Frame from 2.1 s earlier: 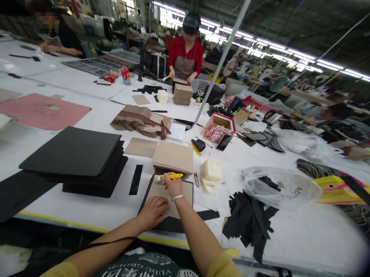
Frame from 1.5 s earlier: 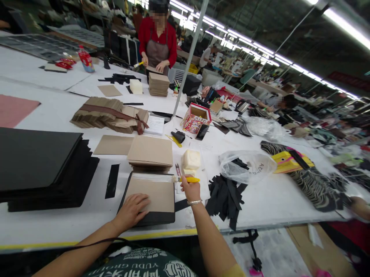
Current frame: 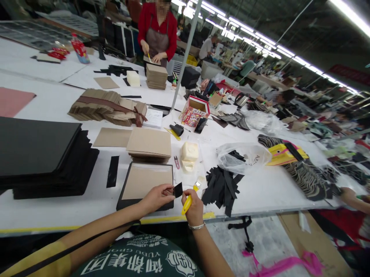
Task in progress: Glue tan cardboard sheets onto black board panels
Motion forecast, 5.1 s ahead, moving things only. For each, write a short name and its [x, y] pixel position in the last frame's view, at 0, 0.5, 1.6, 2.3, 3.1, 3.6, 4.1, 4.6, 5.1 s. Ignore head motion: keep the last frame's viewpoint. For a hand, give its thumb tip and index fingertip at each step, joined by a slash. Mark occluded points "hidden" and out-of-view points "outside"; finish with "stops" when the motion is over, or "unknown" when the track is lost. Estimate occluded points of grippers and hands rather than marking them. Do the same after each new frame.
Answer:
yellow-handled glue brush: [191, 198] [191, 198] [208, 188] [175, 181] [172, 165] [172, 166] [174, 167] [182, 167] [192, 176]
black fabric strip: [178, 190] [180, 196] [171, 190] [150, 178] [149, 165] [149, 165] [151, 166] stops
black fabric strip: hidden hidden [197, 196] [200, 186] stops
left hand: [172, 197]/[174, 189] [183, 196]/[178, 195] [171, 189]/[168, 184] [135, 173]/[135, 174] [134, 165]/[131, 171] [133, 166]/[132, 171] [135, 166]/[132, 172] [134, 167]/[130, 167] [132, 180]/[132, 170]
right hand: [185, 195]/[184, 195] [185, 198]/[185, 197] [206, 191]/[204, 189] [168, 183]/[171, 179] [167, 165]/[170, 164] [167, 166]/[170, 164] [170, 166]/[171, 165] [175, 167]/[177, 164] [186, 173]/[188, 170]

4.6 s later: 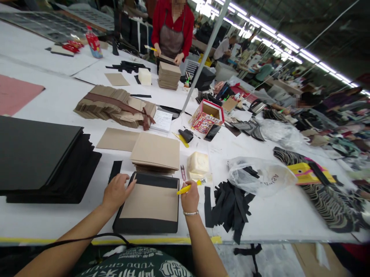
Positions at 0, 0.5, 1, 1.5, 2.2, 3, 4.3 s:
yellow-handled glue brush: [190, 186] [202, 198] [218, 195] [150, 210] [147, 210] [168, 221] [186, 202]
left hand: [136, 182]/[132, 180] [132, 197]/[134, 184] [116, 216]/[117, 204] [126, 220]/[124, 198] [124, 221]/[123, 199] [121, 195]/[126, 200] [130, 191]/[127, 198]
right hand: [183, 185]/[185, 181] [195, 195]/[197, 190] [217, 193]/[215, 189] [146, 221]/[147, 219] [144, 218]/[141, 214] [161, 227]/[157, 225] [179, 199]/[182, 201]

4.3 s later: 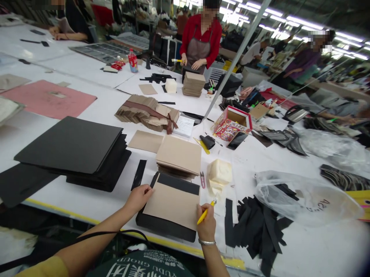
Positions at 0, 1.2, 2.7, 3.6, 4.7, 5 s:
yellow-handled glue brush: [206, 212] [205, 210] [202, 207] [207, 204] [201, 215] [205, 214]
tan cardboard sheet: [172, 202] [172, 202] [172, 201] [173, 203] [168, 210] [168, 210]
black fabric strip: [178, 184] [181, 184] [178, 184] [183, 188] [167, 199] [167, 199]
black board panel: [71, 144] [71, 144] [71, 144] [71, 144] [71, 144] [79, 145]
left hand: [154, 189]/[150, 195] [155, 190]/[150, 196] [155, 188]/[149, 192] [154, 191]/[144, 192] [146, 194]/[149, 179] [57, 142]/[23, 131]
right hand: [200, 207]/[202, 209] [200, 206]/[201, 206] [198, 205]/[198, 205] [198, 207]/[204, 203] [195, 213]/[199, 205] [196, 210]/[200, 202]

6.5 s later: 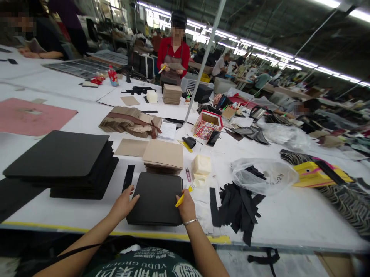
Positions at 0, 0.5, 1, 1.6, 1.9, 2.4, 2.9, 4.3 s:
yellow-handled glue brush: [183, 197] [181, 195] [181, 175] [146, 192] [155, 174] [189, 180] [186, 228] [194, 140]
left hand: [138, 195]/[136, 186] [164, 198]/[165, 183] [161, 199]/[166, 190] [164, 218]/[170, 207] [165, 218]/[171, 206] [164, 218]/[173, 208] [166, 220]/[172, 207] [170, 169]/[172, 162]
right hand: [179, 197]/[181, 193] [178, 194]/[180, 188] [178, 170]/[177, 171] [144, 193]/[142, 195] [152, 173]/[152, 175] [186, 177]/[185, 179] [183, 230]/[179, 226] [190, 139]/[189, 142]

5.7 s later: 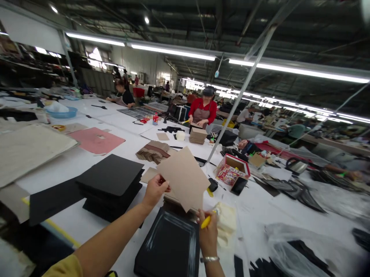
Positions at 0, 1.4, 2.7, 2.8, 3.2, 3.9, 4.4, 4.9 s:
yellow-handled glue brush: [208, 220] [202, 247] [199, 244] [197, 244] [199, 245] [199, 246] [197, 244] [203, 245]
tan cardboard sheet: [183, 178] [172, 240] stops
left hand: [169, 182]/[168, 180] [155, 221]/[151, 229] [155, 222]/[151, 226] [154, 222]/[150, 226] [155, 223]/[150, 227] [156, 224]/[150, 229] [155, 224]/[150, 228] [165, 240]/[167, 230]
right hand: [200, 214]/[202, 214] [197, 242]/[198, 245] [196, 243]/[196, 241] [196, 243]/[196, 241] [196, 244]/[196, 241] [199, 247]/[197, 243] [200, 250]/[198, 243] [193, 246]/[199, 243]

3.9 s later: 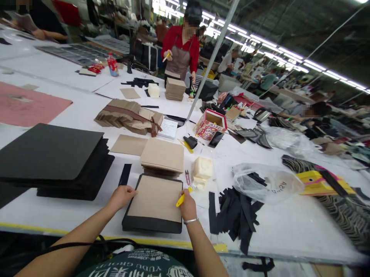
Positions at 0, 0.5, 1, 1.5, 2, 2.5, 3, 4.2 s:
yellow-handled glue brush: [183, 197] [181, 196] [187, 195] [175, 188] [176, 187] [218, 205] [214, 213] [173, 212]
black fabric strip: [212, 212] [212, 212] [212, 212] [212, 212] [212, 212] [213, 209] [213, 206] [155, 223]
left hand: [138, 191]/[133, 196] [137, 191]/[132, 196] [150, 202]/[151, 193] [153, 210]/[158, 199] [154, 210]/[157, 199] [152, 213]/[158, 201] [154, 211]/[158, 200] [156, 204]/[155, 201]
right hand: [183, 198]/[181, 195] [184, 199]/[182, 195] [178, 198]/[183, 195] [171, 188]/[169, 184] [174, 184]/[173, 186] [213, 201]/[210, 199] [213, 218]/[210, 213] [162, 218]/[167, 212]

